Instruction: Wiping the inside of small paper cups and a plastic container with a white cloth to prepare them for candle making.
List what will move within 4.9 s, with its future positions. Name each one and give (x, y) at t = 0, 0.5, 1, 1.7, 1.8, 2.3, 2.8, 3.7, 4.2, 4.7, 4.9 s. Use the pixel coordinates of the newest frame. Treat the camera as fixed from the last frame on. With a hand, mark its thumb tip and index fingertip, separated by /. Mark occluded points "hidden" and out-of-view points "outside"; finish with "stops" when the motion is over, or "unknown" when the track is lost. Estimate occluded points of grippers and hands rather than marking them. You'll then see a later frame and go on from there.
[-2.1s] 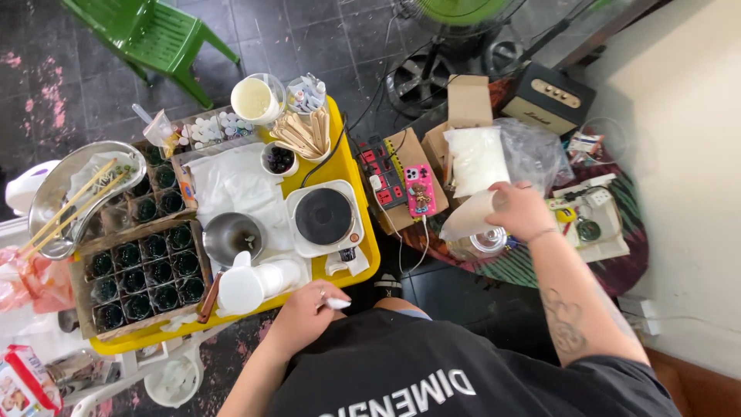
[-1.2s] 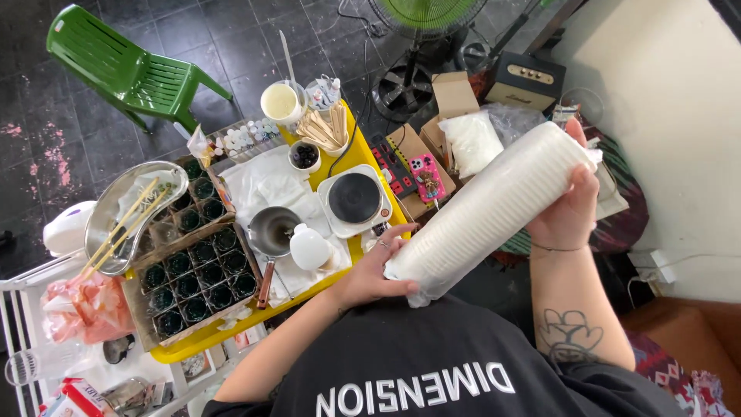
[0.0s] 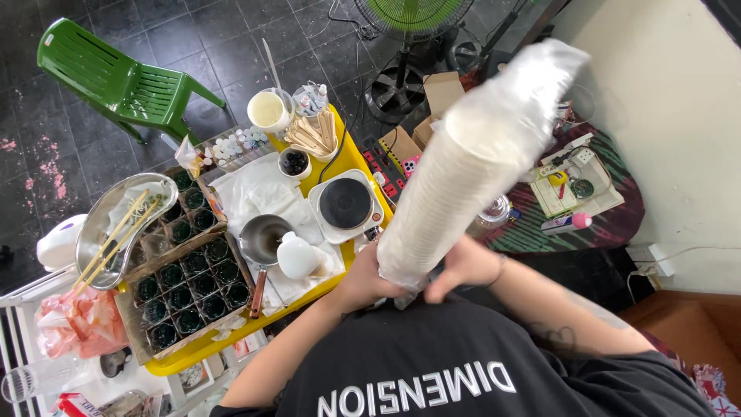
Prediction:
taller stack of white paper cups: (463, 168) (444, 165) (438, 161) (461, 171) (459, 174) (476, 173) (502, 168) (209, 163) (221, 166) (216, 164) (221, 161)
shorter stack of white paper cups: (411, 246) (406, 241) (405, 244) (411, 247) (411, 250) (411, 257) (416, 260) (164, 406) (192, 367) (184, 355) (187, 350)
clear plastic cup sleeve: (475, 156) (408, 240) (402, 263) (403, 271) (405, 274) (405, 280) (389, 284) (214, 386) (241, 352) (232, 343) (236, 339)
left hand: (409, 289)/(409, 234) (405, 287)/(405, 235) (407, 288)/(406, 236) (413, 290)/(411, 220) (416, 289)/(411, 226) (412, 298)/(410, 232) (400, 316)/(399, 239) (230, 390)/(227, 310) (206, 394)/(205, 337) (216, 381)/(214, 327) (217, 382)/(216, 330)
right hand: (426, 289)/(406, 212) (413, 262)/(407, 198) (417, 257)/(407, 193) (431, 257)/(412, 189) (447, 263)/(414, 180) (450, 260)/(429, 178) (503, 235)/(493, 121) (236, 196)/(214, 144) (247, 198)/(231, 158) (234, 193)/(221, 150) (235, 189)/(231, 146)

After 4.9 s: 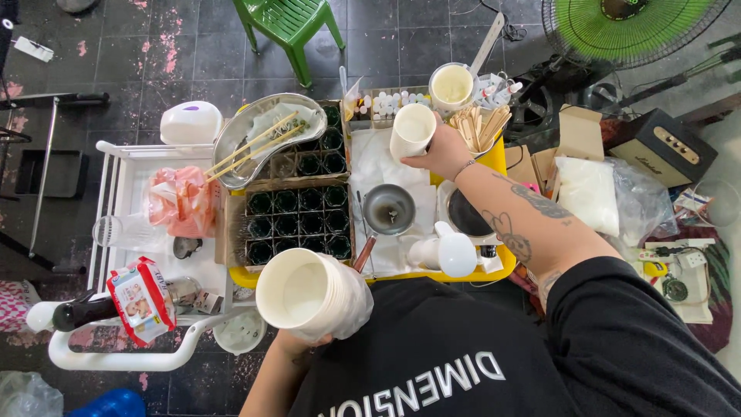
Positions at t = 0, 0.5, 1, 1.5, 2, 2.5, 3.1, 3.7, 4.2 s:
shorter stack of white paper cups: (310, 294) (318, 287) (356, 277) (356, 264) (321, 274) (346, 266) (340, 248) (352, 261) (384, 290)
clear plastic cup sleeve: (355, 303) (361, 300) (381, 306) (385, 300) (359, 303) (378, 299) (368, 287) (382, 300) (356, 309)
left hand: (333, 337)/(335, 285) (336, 330)/(334, 282) (365, 324)/(367, 249) (358, 319)/(363, 250) (333, 332)/(335, 262) (332, 358)/(341, 276) (297, 318)/(311, 261) (363, 334)/(373, 255) (381, 340)/(382, 261)
right hand: (404, 162)/(417, 118) (405, 154)/(432, 109) (580, 125)/(588, 110) (508, 245)/(518, 171) (519, 249)/(537, 249) (497, 243)/(493, 255) (503, 252)/(501, 265) (499, 258)/(506, 261) (549, 318)/(567, 306)

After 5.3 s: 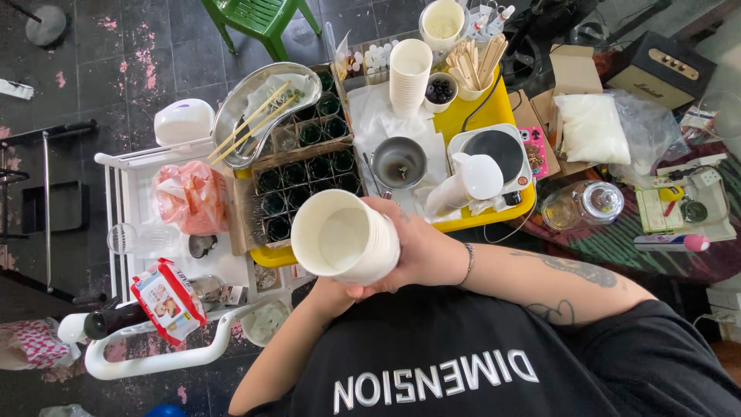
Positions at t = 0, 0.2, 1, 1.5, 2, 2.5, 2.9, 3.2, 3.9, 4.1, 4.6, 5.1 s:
shorter stack of white paper cups: (344, 237) (353, 240) (328, 241) (332, 265) (329, 271) (315, 259) (327, 262) (337, 249) (344, 262) (326, 266) (304, 269) (322, 270)
clear plastic cup sleeve: (387, 249) (394, 251) (380, 256) (389, 260) (385, 262) (382, 264) (392, 259) (395, 259) (394, 256) (388, 247) (387, 248) (398, 245)
left hand: (356, 288)/(377, 232) (361, 297)/(342, 202) (352, 280)/(327, 221) (375, 300)/(336, 223) (370, 311)/(341, 223) (368, 299)/(338, 224) (362, 305)/(340, 220) (369, 297)/(350, 226) (382, 289)/(357, 225) (377, 283)/(347, 220) (369, 283)/(341, 216) (385, 285)/(357, 215)
right hand: (370, 293)/(361, 197) (379, 289)/(370, 200) (381, 265)/(365, 218) (379, 261)/(373, 242) (373, 301)/(342, 240) (397, 317)/(365, 205) (384, 292)/(363, 244) (391, 270)/(388, 260) (380, 261)/(361, 215) (389, 254)/(370, 229) (394, 275)/(385, 254) (380, 265)/(363, 210)

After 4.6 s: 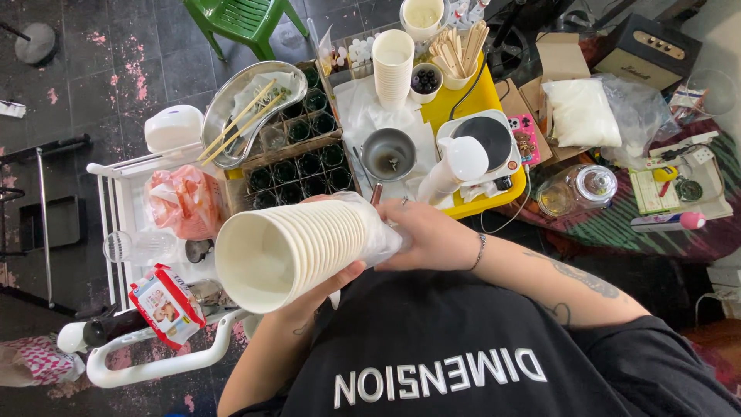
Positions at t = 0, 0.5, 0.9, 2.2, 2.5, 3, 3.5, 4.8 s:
shorter stack of white paper cups: (295, 251) (313, 250) (307, 234) (403, 20) (399, 25) (391, 19) stops
clear plastic cup sleeve: (380, 232) (389, 228) (392, 244) (489, 245) (487, 243) (528, 227) (417, 230) (211, 193)
left hand: (361, 262)/(329, 199) (377, 264)/(345, 197) (368, 248)/(335, 190) (414, 70)/(382, 38) (409, 86)/(369, 52) (443, 190)/(422, 187) (431, 282)/(425, 272) (217, 209)/(211, 196)
right hand: (388, 258)/(378, 238) (373, 249)/(353, 195) (392, 246)/(381, 231) (488, 252)/(475, 232) (487, 249)/(474, 231) (528, 221)/(500, 216) (436, 217)/(429, 193) (287, 238)/(279, 216)

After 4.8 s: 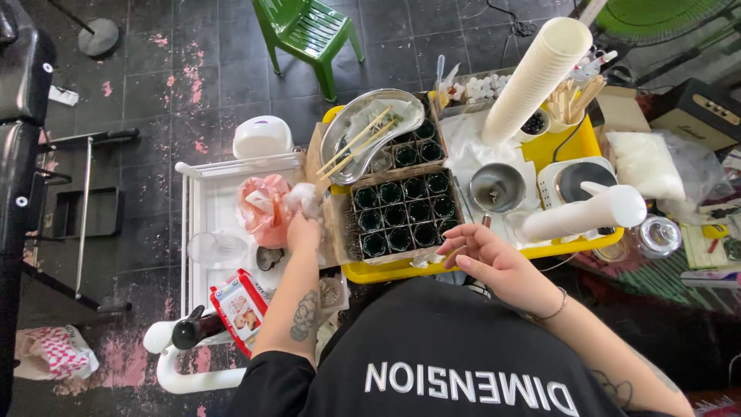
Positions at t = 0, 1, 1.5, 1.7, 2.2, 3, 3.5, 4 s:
clear plastic cup sleeve: (302, 199) (301, 215) stops
white wiping cloth: hidden hidden (437, 248) (481, 252) (502, 243) (520, 269) (502, 259) (513, 246)
left hand: (308, 216)/(301, 203) (316, 231)/(311, 220) (405, 217)/(420, 187) (474, 239)/(475, 200) (509, 263)/(499, 230) (514, 267)/(496, 241) (469, 224)/(472, 230) (472, 244)/(448, 218)
right hand: (461, 261)/(446, 237) (462, 263)/(449, 255) (483, 263)/(471, 244) (481, 250)/(491, 229) (522, 240)/(527, 234) (536, 248)/(514, 230) (569, 214)/(511, 219) (560, 238)/(542, 175)

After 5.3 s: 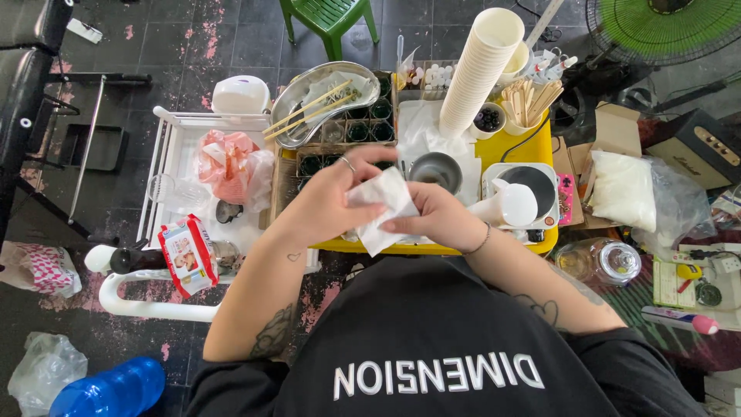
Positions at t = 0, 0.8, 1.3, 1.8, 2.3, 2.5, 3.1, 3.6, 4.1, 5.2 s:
white wiping cloth: (383, 210) (399, 216) (399, 216) (415, 208) (459, 161) (506, 154) (531, 166) (547, 165) (557, 173) (587, 145)
white spray bottle: (506, 206) (506, 206) (506, 206) (506, 206) (506, 206) (515, 217) (514, 214) (518, 212) (532, 211) (556, 205)
left hand: (380, 208)/(391, 164) (369, 203)/(385, 200) (369, 193)/(383, 196) (410, 211)/(386, 151) (456, 165)/(466, 151) (496, 158)/(512, 144) (525, 163)/(539, 153) (540, 161)/(559, 156) (550, 170)/(568, 161) (597, 147)/(611, 121)
right hand: (389, 235)/(376, 206) (431, 207)/(413, 204) (440, 207)/(415, 206) (425, 215)/(437, 188) (540, 229)/(589, 183) (506, 237)/(548, 173) (496, 220)/(511, 204) (495, 218)/(509, 203) (505, 218)/(517, 200) (582, 152)/(570, 141)

